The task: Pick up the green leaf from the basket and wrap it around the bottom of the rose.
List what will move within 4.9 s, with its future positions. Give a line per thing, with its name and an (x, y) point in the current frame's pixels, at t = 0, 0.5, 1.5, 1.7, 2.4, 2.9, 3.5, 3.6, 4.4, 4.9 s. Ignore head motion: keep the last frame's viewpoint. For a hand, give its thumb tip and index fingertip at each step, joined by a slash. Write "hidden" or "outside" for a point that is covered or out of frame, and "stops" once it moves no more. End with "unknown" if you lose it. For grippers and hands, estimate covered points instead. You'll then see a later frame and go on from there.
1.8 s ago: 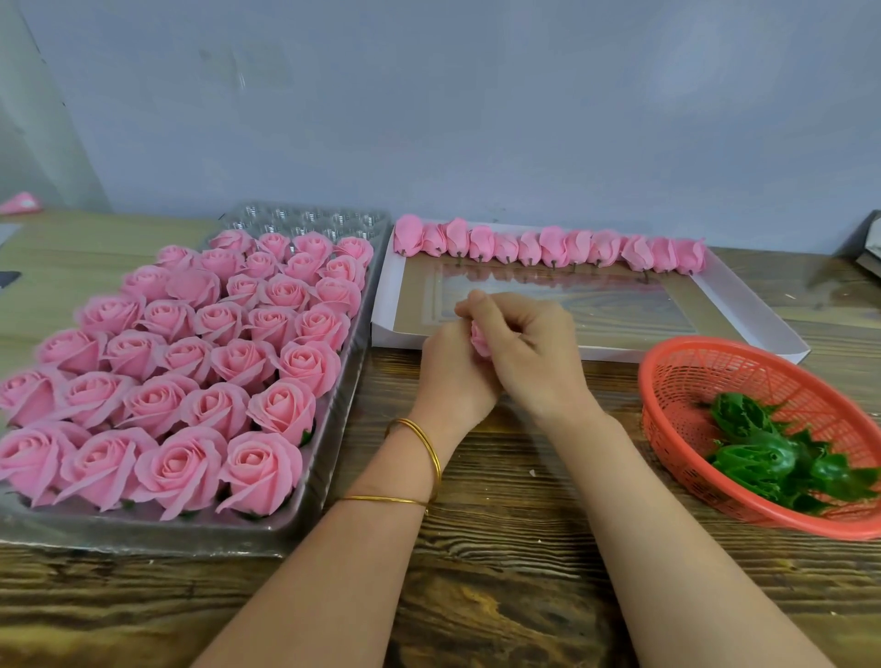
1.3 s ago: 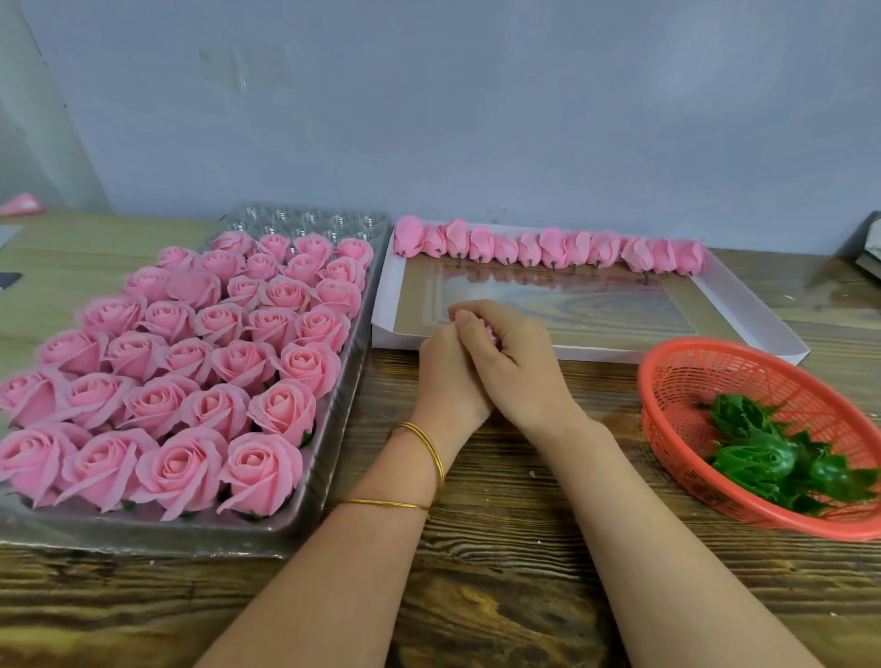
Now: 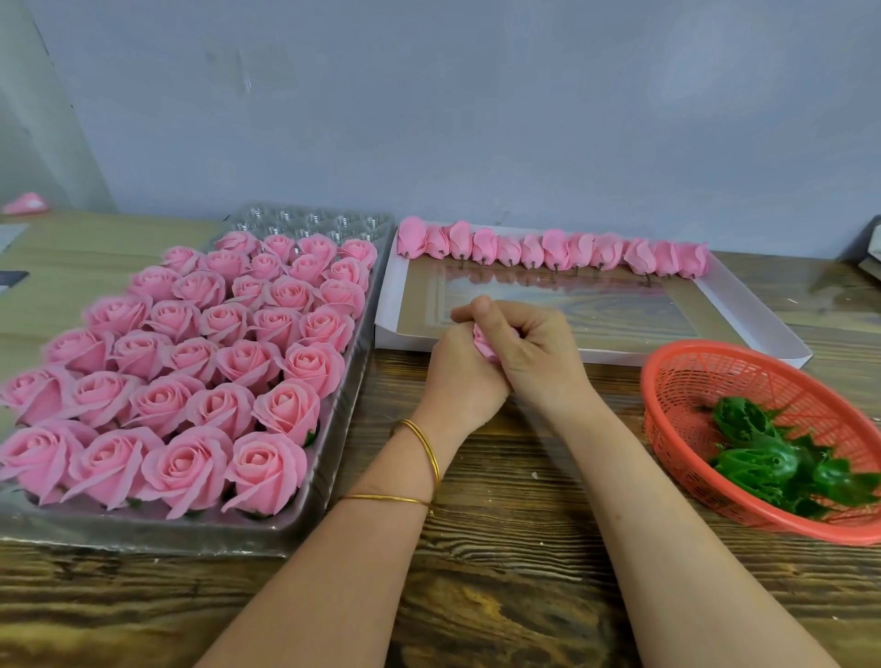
pink rose with short stem: (485, 340) (490, 329) (495, 341) (491, 351) (496, 335) (473, 328) (452, 313) (453, 313) (468, 320) (475, 320)
left hand: (505, 333)/(516, 355) (507, 334)/(517, 349) (525, 361)/(525, 353) (510, 339)/(517, 352) (505, 324)/(511, 334) (512, 346)/(509, 335) (495, 316)/(470, 312) (497, 318)/(470, 312) (513, 333)/(476, 304) (533, 327)/(518, 274)
right hand: (476, 300)/(461, 330) (448, 332)/(449, 309) (508, 285)/(473, 303) (471, 301)/(456, 323) (454, 314)/(443, 328) (497, 288)/(469, 299) (483, 362)/(453, 325) (468, 368)/(451, 339) (478, 352)/(441, 330) (479, 362)/(447, 318)

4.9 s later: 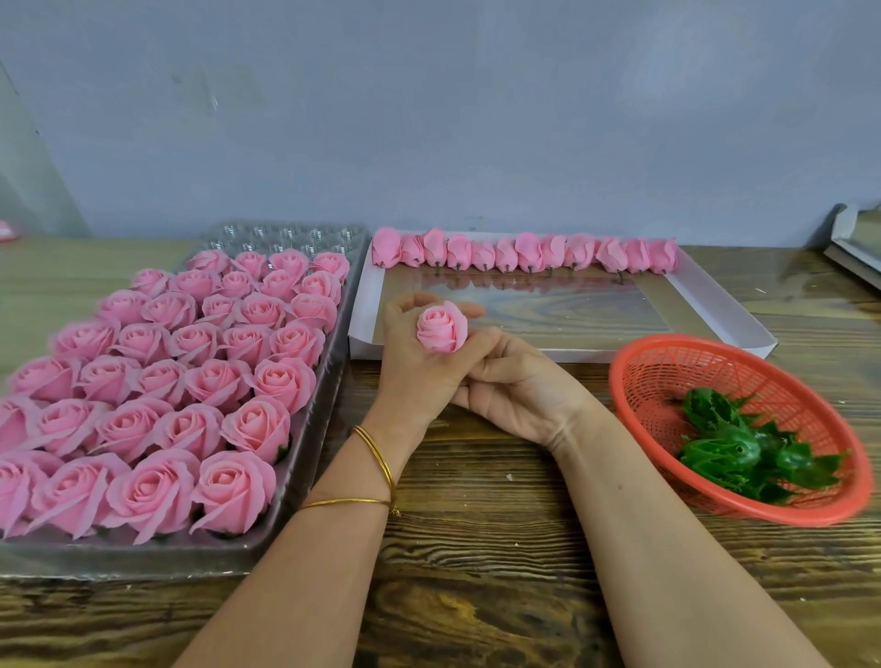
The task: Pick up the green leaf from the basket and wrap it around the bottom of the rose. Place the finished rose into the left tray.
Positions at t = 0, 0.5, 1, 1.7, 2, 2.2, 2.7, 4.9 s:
pink rose with short stem: (442, 328) (441, 318) (436, 335) (438, 337) (413, 275) (393, 224) (323, 52) hidden
left hand: (500, 331)/(479, 281) (484, 318)/(447, 271) (454, 312)/(455, 302) (442, 320)/(448, 325) (441, 313)/(443, 328) (437, 287)/(443, 304) (337, 48)/(346, 70) unknown
right hand: (449, 368)/(416, 327) (448, 354)/(425, 329) (446, 354)/(427, 340) (439, 354)/(444, 328) (437, 360)/(444, 330) (455, 348)/(448, 309) (471, 335)/(456, 324) (473, 332)/(452, 320)

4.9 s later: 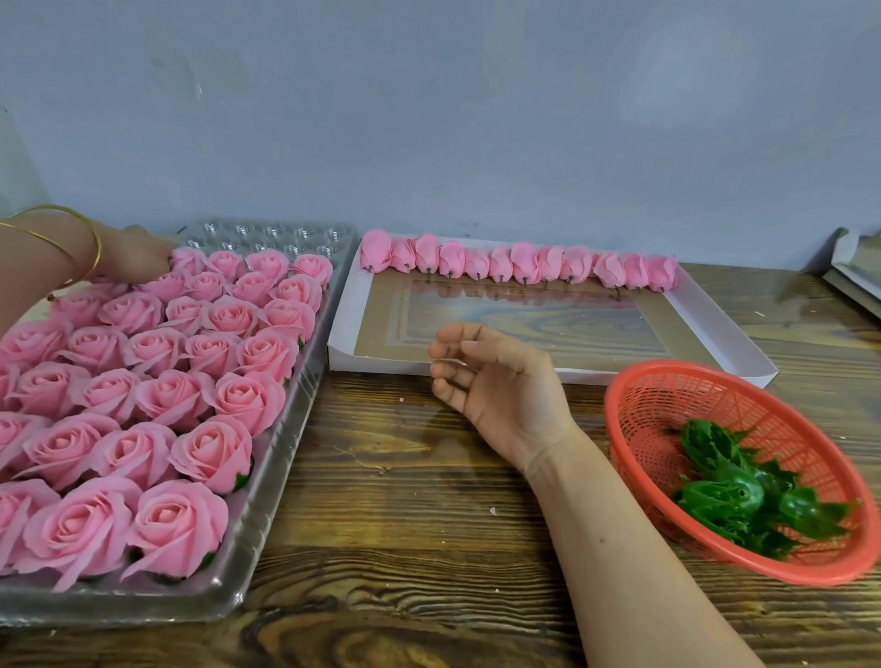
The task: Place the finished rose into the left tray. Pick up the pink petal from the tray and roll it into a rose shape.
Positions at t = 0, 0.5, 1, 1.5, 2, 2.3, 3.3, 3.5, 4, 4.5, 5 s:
right hand: (459, 353)/(438, 338) (455, 353)/(434, 339) (473, 347)/(453, 330) (506, 321)/(501, 315) (561, 243)/(575, 248) (644, 159)/(651, 156) (666, 290)/(671, 292) (661, 287)/(661, 285) (668, 282)/(683, 278) stops

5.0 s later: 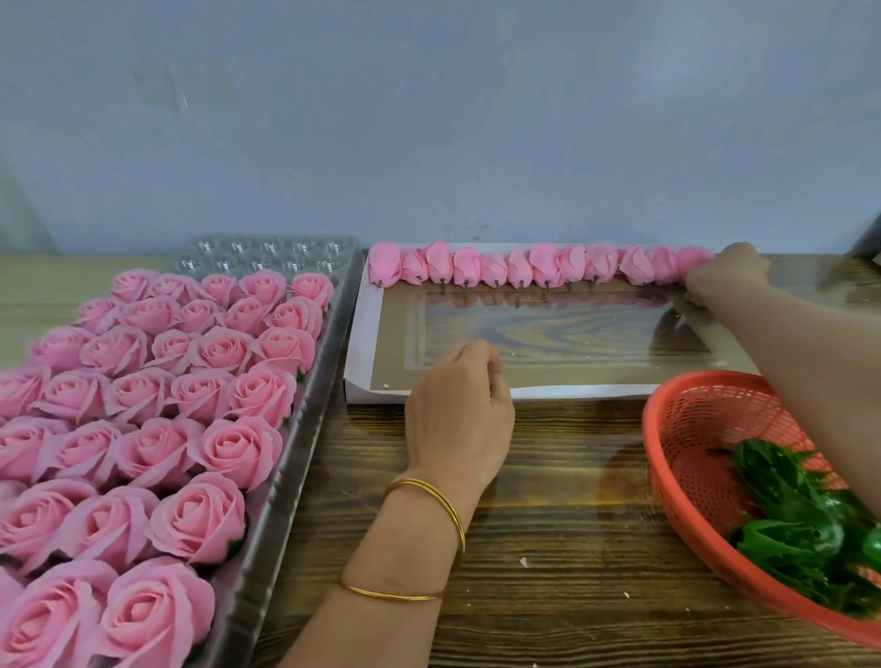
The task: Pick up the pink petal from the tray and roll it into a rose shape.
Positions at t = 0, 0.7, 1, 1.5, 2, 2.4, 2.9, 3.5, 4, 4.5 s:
pink rose with loose petals: (695, 264) (691, 269) (706, 264) (735, 211) (655, 35) (492, 276) (497, 301) (453, 325) (439, 331) (451, 345)
left hand: (494, 359)/(507, 361) (478, 354)/(488, 366) (476, 356)/(483, 369) (475, 359)/(482, 371) (470, 355)/(480, 374) (461, 356)/(471, 370) (467, 315)/(459, 312) (511, 327)/(496, 309) (500, 326)/(480, 312) (489, 339)/(491, 328)
right hand: (704, 275)/(718, 274) (686, 278)/(706, 276) (701, 261)/(727, 273) (746, 198)/(761, 213) (634, 40)/(646, 54) (476, 293)/(475, 314) (484, 332)/(488, 319) (466, 345)/(445, 334) (501, 327)/(482, 312) (437, 331)/(437, 307)

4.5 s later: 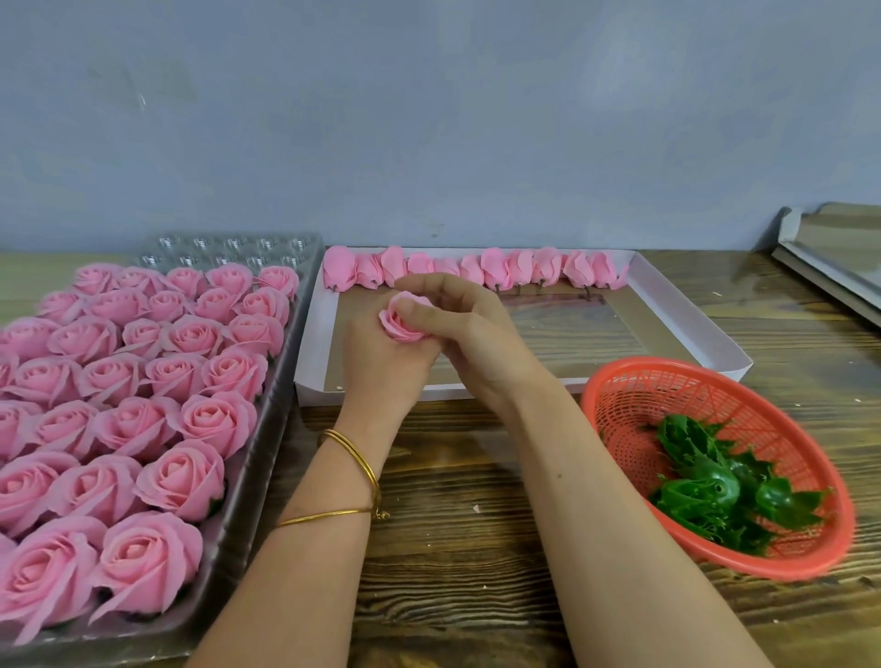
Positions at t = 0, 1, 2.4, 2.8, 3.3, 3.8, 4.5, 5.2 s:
pink rose with loose petals: (406, 317) (399, 315) (396, 315) (395, 314) (395, 312) (395, 312) (398, 315) (422, 330)
left hand: (443, 320)/(444, 309) (450, 306)/(434, 301) (455, 305)/(448, 307) (441, 293)/(449, 307) (449, 303)/(451, 304) (443, 285)/(455, 299) (440, 303)/(441, 301) (446, 321)/(454, 340)
right hand: (397, 312)/(397, 292) (423, 373)/(398, 302) (406, 372)/(400, 304) (400, 378)/(401, 304) (405, 367)/(397, 310) (400, 375)/(397, 314) (428, 354)/(400, 304) (399, 331)/(403, 303)

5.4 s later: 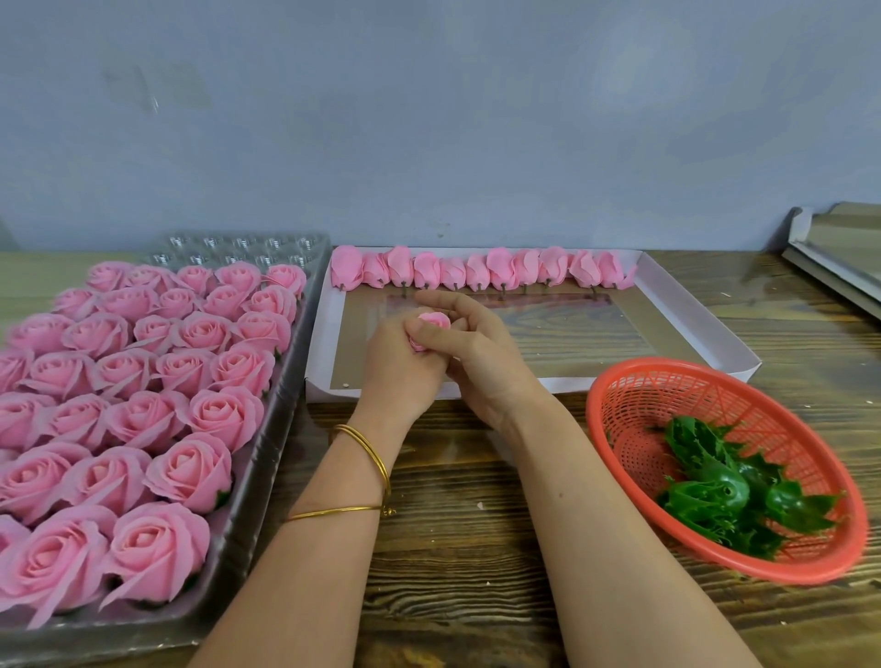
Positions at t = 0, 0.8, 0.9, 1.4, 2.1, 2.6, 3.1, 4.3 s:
pink rose with loose petals: (429, 328) (397, 314) stops
left hand: (453, 318)/(463, 341) (440, 297)/(439, 303) (442, 299)/(442, 303) (450, 299)/(448, 312) (451, 292)/(451, 305) (427, 271)/(430, 335) (450, 295)/(449, 319) (447, 293)/(445, 318)
right hand: (406, 331)/(410, 299) (407, 377)/(400, 315) (406, 374)/(401, 314) (410, 376)/(396, 316) (407, 375)/(409, 324) (406, 381)/(404, 342) (402, 379)/(393, 337) (408, 374)/(390, 336)

